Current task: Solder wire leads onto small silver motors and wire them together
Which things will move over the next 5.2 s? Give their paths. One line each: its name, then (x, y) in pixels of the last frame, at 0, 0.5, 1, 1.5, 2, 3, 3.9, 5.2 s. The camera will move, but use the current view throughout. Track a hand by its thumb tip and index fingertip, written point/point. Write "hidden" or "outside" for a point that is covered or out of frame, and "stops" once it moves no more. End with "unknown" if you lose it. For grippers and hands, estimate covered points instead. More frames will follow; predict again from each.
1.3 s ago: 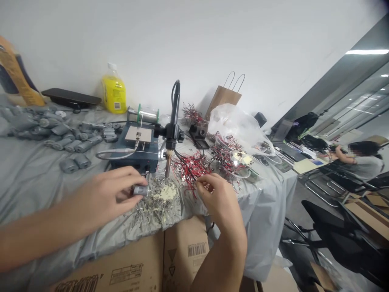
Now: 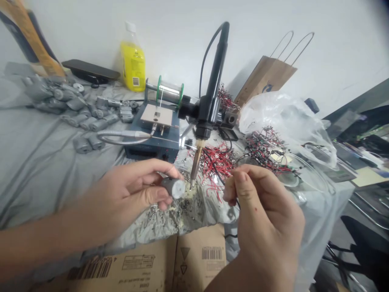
red and black wire lead: (231, 185) (225, 185) (219, 183) (215, 186) (221, 182) (206, 190) (204, 186) (201, 189)
left hand: (168, 190)/(175, 180) (174, 186)/(177, 172) (178, 182)/(178, 173) (180, 188)/(181, 176) (179, 190)/(181, 177) (181, 195)/(180, 175) (182, 186)/(184, 174) (182, 187)/(184, 174)
right hand: (240, 172)/(231, 177) (228, 173)/(226, 173) (227, 179)/(223, 180) (224, 183)/(223, 181) (229, 187)/(223, 181) (218, 193)/(210, 197) (215, 194)/(210, 190) (210, 194)/(205, 193)

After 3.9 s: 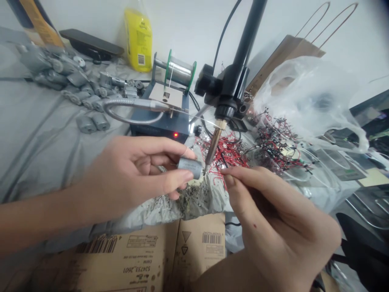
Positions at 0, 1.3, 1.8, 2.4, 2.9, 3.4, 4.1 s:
red and black wire lead: (219, 173) (215, 175) (214, 176) (213, 177) (213, 178) (216, 178) (213, 177)
left hand: (194, 171)/(197, 159) (194, 172)/(197, 159) (194, 172)/(196, 160) (189, 177)/(196, 160) (188, 178)/(194, 162) (189, 177)/(192, 161) (185, 177)/(185, 162)
right hand: (230, 182)/(227, 177) (224, 181)/(222, 180) (227, 183)/(221, 181) (226, 183)/(219, 182) (225, 184)/(217, 185) (222, 183)/(217, 179) (223, 183)/(216, 182)

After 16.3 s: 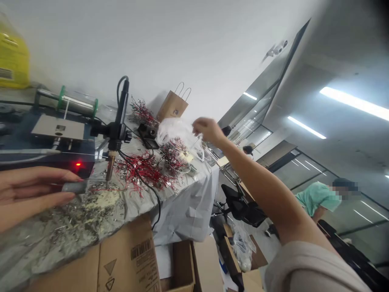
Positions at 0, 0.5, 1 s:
small silver motor: hidden (77, 186) (91, 191)
red and black wire lead: (195, 134) (198, 155) (151, 185)
right hand: (188, 125)/(190, 129) (204, 148)/(204, 138) (161, 178)/(156, 169)

